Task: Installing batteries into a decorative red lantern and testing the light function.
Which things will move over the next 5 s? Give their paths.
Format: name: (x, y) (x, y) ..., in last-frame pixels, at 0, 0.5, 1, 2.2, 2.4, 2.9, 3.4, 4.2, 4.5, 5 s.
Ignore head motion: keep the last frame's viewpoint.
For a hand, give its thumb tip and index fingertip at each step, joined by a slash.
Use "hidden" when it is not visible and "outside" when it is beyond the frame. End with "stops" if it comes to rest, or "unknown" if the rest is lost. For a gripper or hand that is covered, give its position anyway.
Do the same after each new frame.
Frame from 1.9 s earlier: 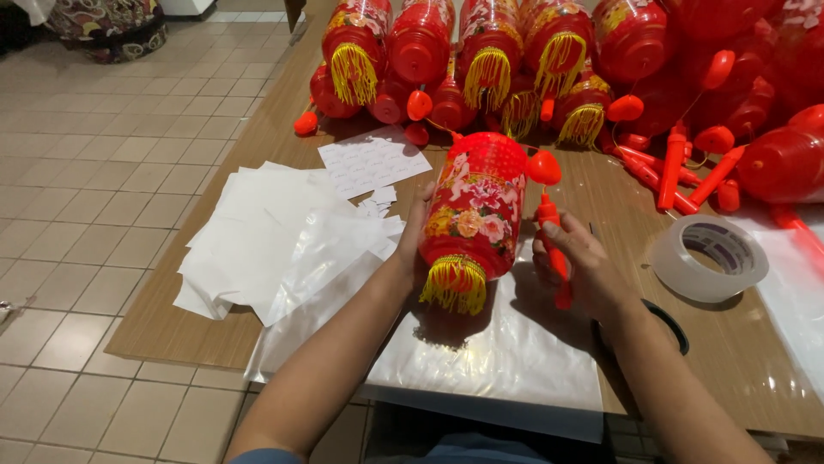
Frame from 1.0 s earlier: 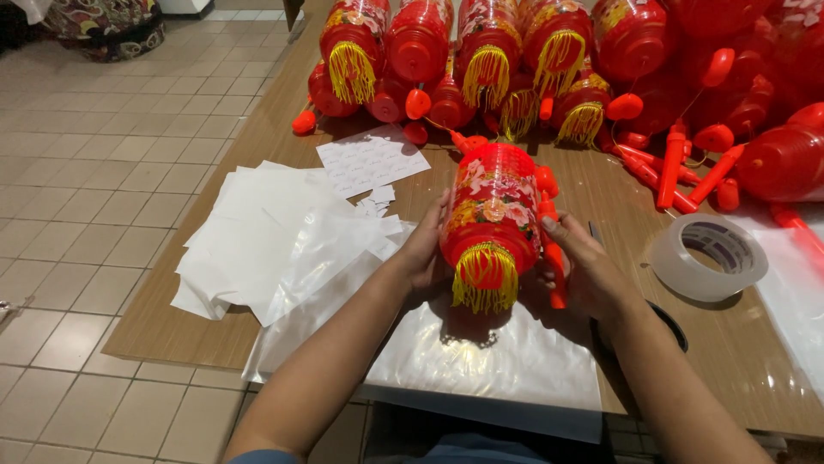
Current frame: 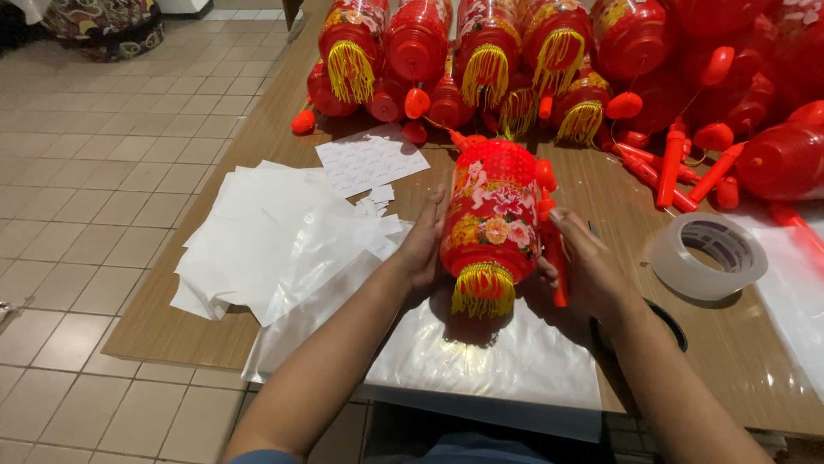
red lantern with yellow tassel: (492, 214) (480, 203) (484, 205) (434, 188) (429, 185) (439, 159) stops
red tube lantern handle: (556, 258) (558, 254) (562, 254) (566, 262) (552, 264) (530, 263) (520, 252) (520, 244) stops
small red handle cap: (547, 208) (550, 203) (559, 203) (533, 222) (515, 231) (496, 250) (484, 241) (480, 228) (474, 230) (473, 225)
red oval lantern pendant: (545, 175) (531, 156) (535, 156) (519, 220) (511, 223) (484, 240) stops
left hand: (444, 181)/(491, 209) (439, 178)/(484, 192) (445, 181)/(482, 193) (437, 229)/(440, 165) (453, 233)/(462, 173) (505, 263)/(502, 248) (496, 247)/(487, 237) (491, 240)/(486, 219) (491, 235)/(480, 226) (492, 237)/(484, 220)
right hand: (551, 214)/(540, 217) (551, 225)/(548, 211) (558, 210)/(543, 213) (546, 235)/(535, 230) (531, 262)/(524, 253) (510, 266)/(494, 259) (500, 268)/(501, 240) (519, 257)/(513, 241) (522, 256)/(520, 235) (523, 256)/(519, 239)

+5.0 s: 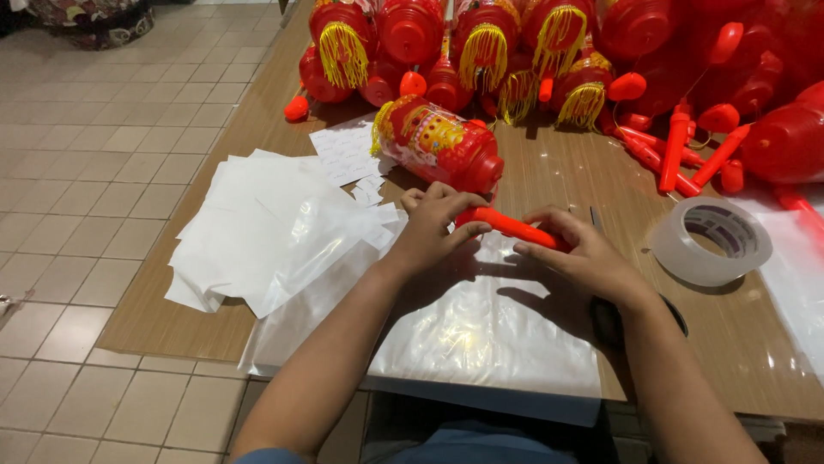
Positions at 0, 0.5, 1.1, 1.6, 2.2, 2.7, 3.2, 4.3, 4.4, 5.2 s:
red tube lantern handle: (521, 231) (519, 227) (520, 229) (521, 226) (523, 226) (516, 233) (534, 219) (541, 211) (546, 209) (561, 200)
blue and white AA battery: hidden hidden hidden hidden hidden hidden (497, 212) (483, 231) (483, 230) (474, 237)
left hand: (492, 227)/(483, 209) (490, 229)/(485, 207) (487, 232)/(477, 216) (488, 230)/(475, 220) (489, 235)/(479, 215) (491, 235)/(482, 216) (483, 223)/(476, 211) (451, 186)/(509, 217) (454, 186)/(509, 218) (464, 190)/(507, 216)
right hand: (523, 247)/(520, 228) (529, 238)/(520, 223) (529, 239)/(520, 225) (523, 238)/(521, 217) (523, 241)/(523, 220) (518, 245)/(511, 231) (529, 235)/(535, 212) (535, 225)/(537, 204) (540, 225)/(545, 201) (555, 212)/(560, 195)

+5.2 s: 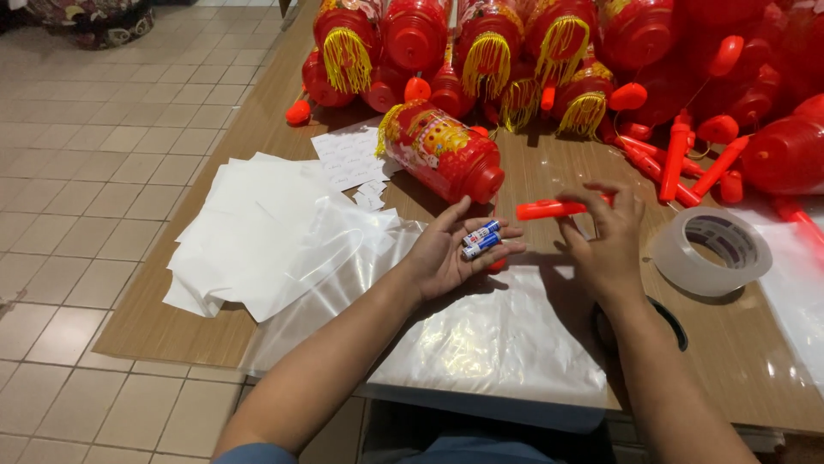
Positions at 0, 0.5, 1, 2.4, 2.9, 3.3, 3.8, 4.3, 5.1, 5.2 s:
red tube lantern handle: (561, 208) (564, 236) (547, 308) (556, 265) (524, 237) (529, 235) (522, 244) (527, 229) (517, 233) (517, 236)
small red handle cap: hidden (441, 287) hidden hidden (461, 242) (460, 224) (451, 199) (471, 213) (468, 236) (470, 239)
blue and white AA battery: (482, 246) (486, 224) hidden (511, 179) stops
blue and white AA battery: (482, 233) (478, 228) hidden (562, 205) stops
left hand: (465, 196)/(508, 222) (495, 235)/(505, 209) (553, 221)/(572, 192) (474, 261)/(457, 244) (474, 215)/(487, 220) (460, 241)/(485, 211) (464, 206)/(475, 202) (478, 224)/(477, 204) (484, 247)/(480, 232) (484, 248)/(481, 233)
right hand: (556, 220)/(560, 202) (550, 260)/(562, 239) (546, 329)/(538, 298) (555, 288)/(551, 268) (519, 256)/(509, 237) (526, 252)/(518, 231) (517, 264)/(510, 239) (528, 246)/(525, 217) (526, 248)/(519, 222) (528, 249)/(520, 224)

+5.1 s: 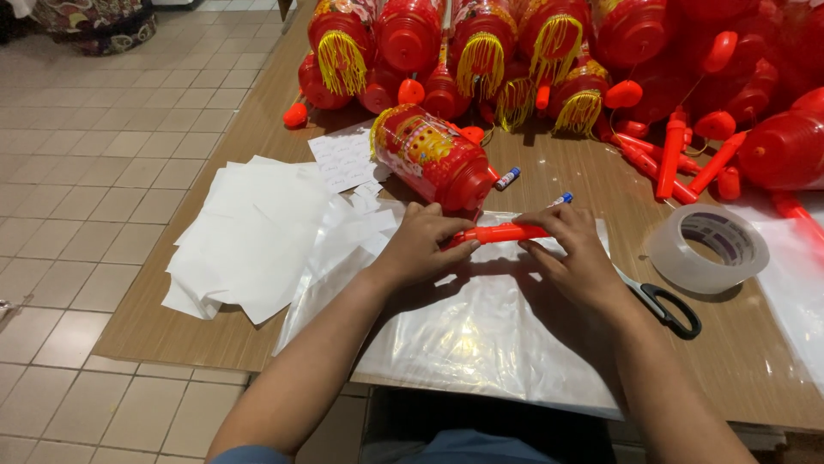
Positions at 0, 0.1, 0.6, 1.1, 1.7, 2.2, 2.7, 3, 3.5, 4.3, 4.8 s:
red tube lantern handle: (514, 232) (513, 235) (517, 236) (508, 254) (520, 253) (510, 258) (512, 249) (523, 245) stops
left hand: (480, 247)/(476, 231) (480, 248)/(478, 233) (477, 249)/(477, 229) (473, 263)/(477, 234) (476, 252)/(484, 226) (478, 265)/(478, 244) (474, 259)/(472, 239) stops
right hand: (523, 247)/(515, 221) (524, 248)/(516, 223) (523, 250)/(515, 225) (521, 257)/(504, 248) (518, 271)/(513, 260) (523, 259)/(511, 270) (524, 249)/(522, 260) (527, 252)/(529, 243) (531, 248)/(531, 248) (528, 255)/(529, 238) (529, 254)/(529, 240)

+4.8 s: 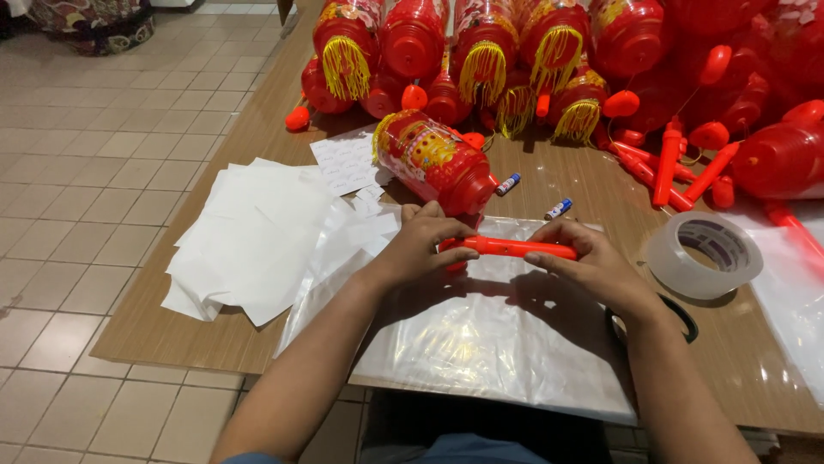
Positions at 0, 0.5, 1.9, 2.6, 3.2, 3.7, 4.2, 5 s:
red tube lantern handle: (525, 249) (524, 255) (529, 243) (614, 190) (536, 223) (489, 242) (503, 206) (501, 189)
small red handle cap: (471, 245) (474, 250) (490, 230) (585, 246) hidden hidden (540, 262) hidden
red oval lantern pendant: (455, 264) (455, 264) (455, 264) (556, 248) hidden hidden hidden hidden
white tissue sheet: (245, 238) (245, 238) (270, 221) (393, 219) (497, 271) (451, 252) (444, 244) (500, 295)
left hand: (477, 257)/(472, 238) (481, 262)/(477, 243) (232, 142)/(226, 156) (337, 105)/(342, 131) (504, 205)/(501, 179) (434, 163)/(460, 193) (424, 170)/(443, 174) (531, 209)/(518, 218)
right hand: (530, 257)/(531, 243) (525, 266)/(523, 254) (533, 243)/(534, 254) (600, 191)/(579, 185) (520, 223)/(483, 222) (491, 267)/(487, 242) (516, 231)/(495, 224) (508, 252)/(513, 224)

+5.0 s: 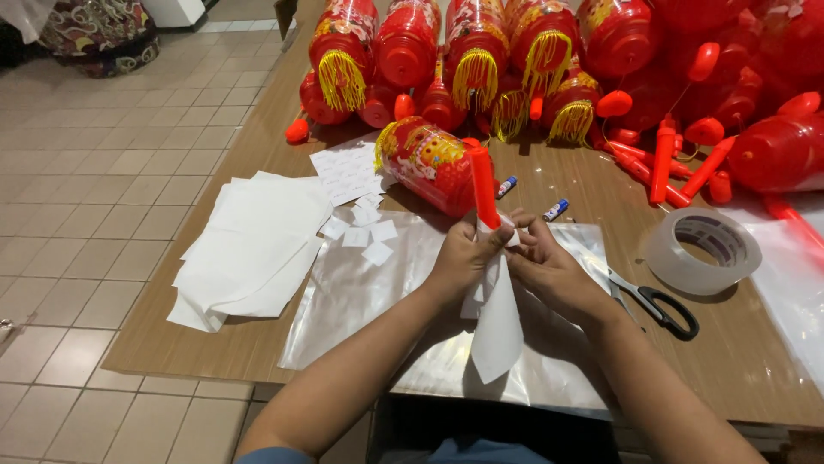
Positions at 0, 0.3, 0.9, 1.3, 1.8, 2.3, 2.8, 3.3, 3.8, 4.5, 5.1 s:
red tube lantern handle: (485, 193) (466, 199) (462, 240) (506, 222) (455, 299) stops
small red handle cap: hidden hidden (541, 244) (554, 220) (497, 278) stops
red oval lantern pendant: hidden hidden hidden hidden (533, 220) (526, 226) (520, 232) (513, 238) (506, 245) (494, 255) (520, 301)
white tissue sheet: (494, 296) (493, 267) (508, 253) (499, 235) (477, 215) (523, 241) (518, 229) (466, 194) (522, 247) (501, 225) (409, 163)
left hand: (521, 212)/(510, 220) (447, 185)/(474, 200) (521, 251)/(493, 235) (499, 213)/(488, 235) (472, 197)/(470, 208) (519, 239)/(530, 207) (514, 227)/(519, 192) (460, 193)/(468, 191) (518, 250)/(528, 243) (487, 212)/(486, 216) (393, 164)/(399, 155)
right hand: (503, 254)/(507, 226) (498, 264)/(505, 234) (513, 265)/(523, 226) (513, 244)/(535, 198) (539, 215)/(541, 205) (556, 202)/(504, 218) (540, 197)/(489, 228) (516, 235)/(510, 211) (500, 275)/(518, 211) (487, 277)/(504, 216) (503, 253)/(532, 215)

